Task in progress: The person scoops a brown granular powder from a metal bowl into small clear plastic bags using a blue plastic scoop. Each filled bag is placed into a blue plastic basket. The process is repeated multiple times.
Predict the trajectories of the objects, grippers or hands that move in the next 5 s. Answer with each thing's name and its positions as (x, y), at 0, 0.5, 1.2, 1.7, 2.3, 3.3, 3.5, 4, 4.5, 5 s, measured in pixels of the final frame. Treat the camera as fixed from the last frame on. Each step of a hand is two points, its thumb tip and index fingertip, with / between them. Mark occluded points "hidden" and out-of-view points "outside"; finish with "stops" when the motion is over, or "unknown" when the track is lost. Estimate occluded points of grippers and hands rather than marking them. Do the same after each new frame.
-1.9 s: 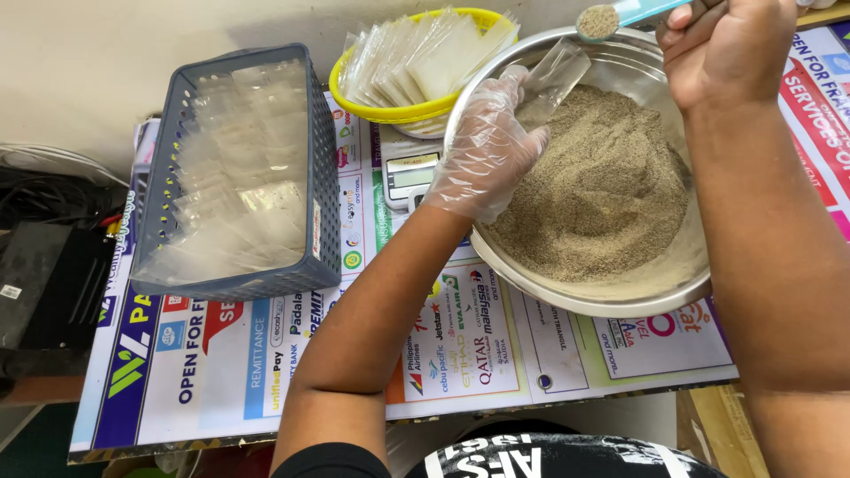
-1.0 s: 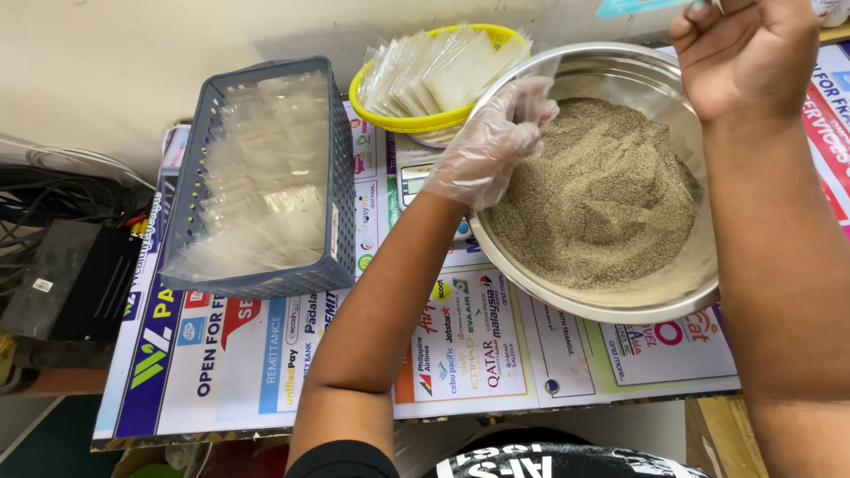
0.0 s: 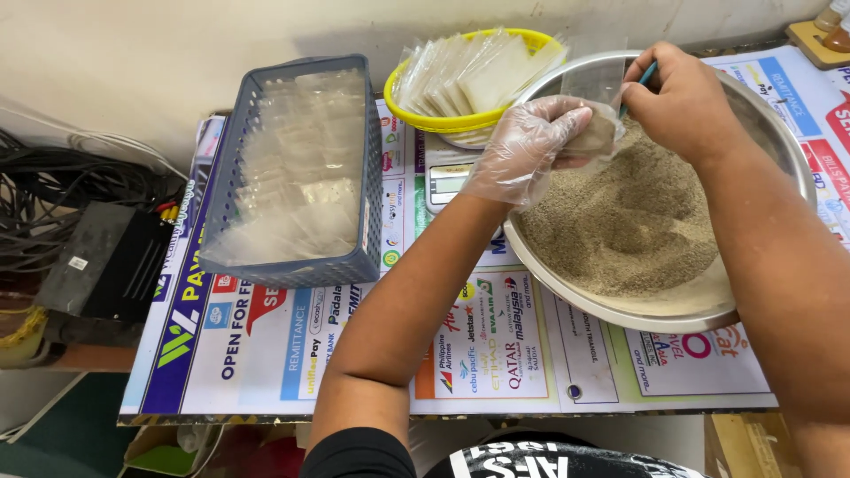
blue plastic scoop: (640, 84) (624, 113) (625, 116) (627, 115) stops
small clear plastic bag: (590, 109) (538, 69) (306, 178) (313, 201) (319, 215) hidden hidden hidden hidden hidden
left hand: (592, 113)/(603, 114) (521, 88)/(519, 76) (306, 172)/(295, 171) (310, 194)/(326, 159) (321, 203)/(321, 210) (331, 204)/(327, 169) (313, 176)/(300, 149) (351, 204)/(339, 270) (342, 215)/(334, 251) (323, 192)/(328, 255)
right hand: (632, 92)/(628, 87) (621, 97)/(635, 92) (624, 94)/(636, 88) (629, 92)/(639, 81) (630, 93)/(639, 85) (635, 93)/(643, 82) stops

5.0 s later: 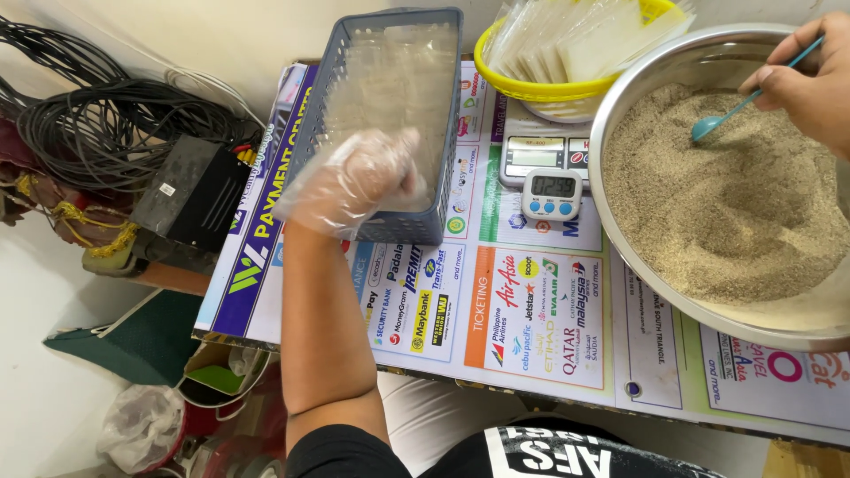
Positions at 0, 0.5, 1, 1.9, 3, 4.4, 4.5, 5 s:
blue plastic scoop: (754, 94) (753, 96) (750, 96) (743, 105) outside (784, 94) (787, 96) (828, 72)
left hand: (418, 135)/(410, 201) (402, 125)/(410, 91) (538, 107)/(553, 93) (576, 8)/(569, 33) (720, 109)/(718, 113) (734, 99)/(742, 97) (732, 97)/(739, 98) (732, 139)/(748, 36)
right hand: (767, 68)/(781, 62) (762, 70)/(778, 60) (748, 81)/(768, 66) (737, 93)/(746, 83) outside (836, 42)/(800, 62) (842, 44)/(809, 57) outside

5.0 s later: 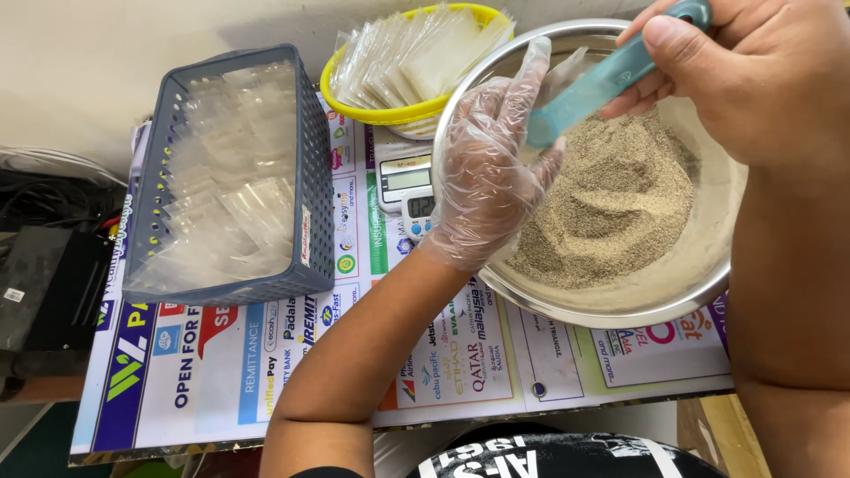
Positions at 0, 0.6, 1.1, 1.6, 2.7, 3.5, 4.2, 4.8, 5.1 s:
blue plastic scoop: (615, 76) (684, 65) (621, 135) (627, 60) (642, 51) (709, 7) (664, 110) hidden hidden
small clear plastic bag: (552, 96) (542, 102) (543, 104) (534, 101) (544, 105) (533, 103) (476, 92) (204, 179) (224, 188)
left hand: (564, 142)/(538, 53) (551, 148)/(528, 73) (557, 146)/(530, 75) (545, 144)/(520, 75) (555, 152)/(521, 68) (549, 161)/(547, 117) (486, 99)/(482, 99) (210, 179)/(211, 173) (219, 189)/(231, 181)
right hand: (648, 22)/(628, 40) (723, 8)/(699, 37) (646, 123)/(617, 132) (676, 48)/(642, 41) (689, 42)/(659, 27) (803, 27)/(748, 2) (705, 96)/(670, 86) unknown

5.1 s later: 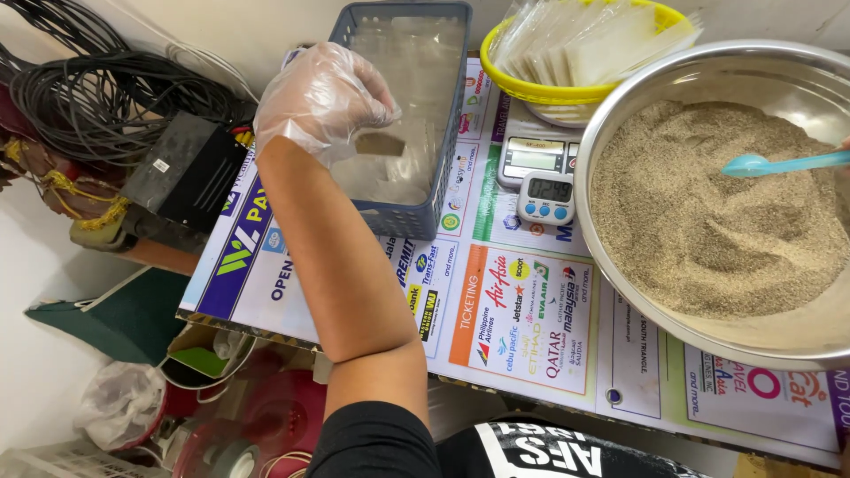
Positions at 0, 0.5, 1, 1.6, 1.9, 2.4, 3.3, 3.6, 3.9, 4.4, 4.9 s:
blue plastic scoop: hidden hidden (811, 172) outside outside (846, 157) outside outside outside (809, 163) (786, 151)
small clear plastic bag: (381, 122) (375, 146) hidden hidden hidden hidden hidden hidden hidden hidden hidden
small clear plastic bag: hidden hidden hidden hidden hidden (685, 42) (729, 170) (730, 175) (732, 173) (726, 166) (745, 154)
left hand: (378, 122)/(389, 118) (368, 141)/(376, 132) (476, 55)/(491, 54) outside outside (657, 52)/(663, 61) (721, 195)/(703, 184) (719, 195)/(695, 184) (720, 193)/(699, 184) (727, 168)/(738, 164) (733, 201)/(759, 95)

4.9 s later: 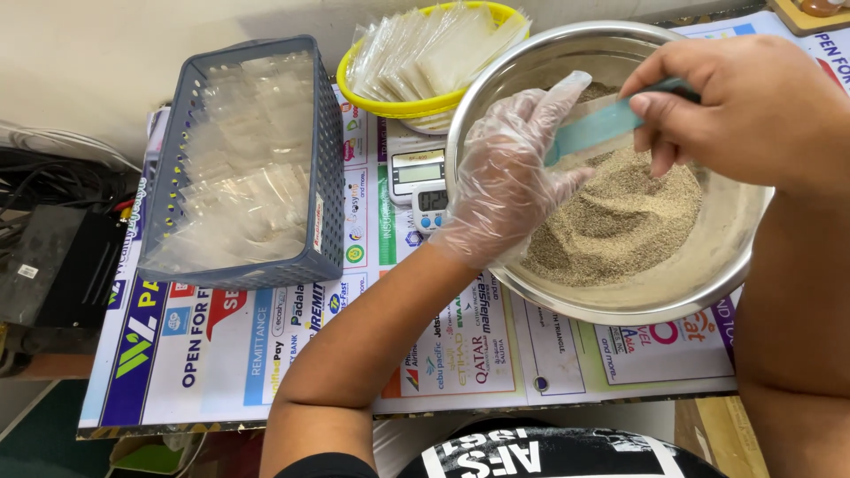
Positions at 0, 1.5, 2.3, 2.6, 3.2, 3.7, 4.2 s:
blue plastic scoop: (611, 122) (625, 136) (645, 97) (678, 51) (664, 59) (647, 48) outside
small clear plastic bag: (584, 130) (563, 117) (550, 112) (545, 115) (556, 113) (557, 108) (532, 102)
left hand: (591, 172)/(575, 77) (567, 159)/(554, 97) (548, 146)/(532, 77) (535, 152)/(529, 78) (557, 161)/(537, 85) (563, 158)/(554, 97) (550, 144)/(550, 96)
right hand: (639, 103)/(623, 115) (657, 143)/(618, 124) (678, 111)/(643, 91) (705, 73)/(677, 41) (679, 79)/(661, 42) (684, 36)/(666, 22) (786, 13)/(794, 3)

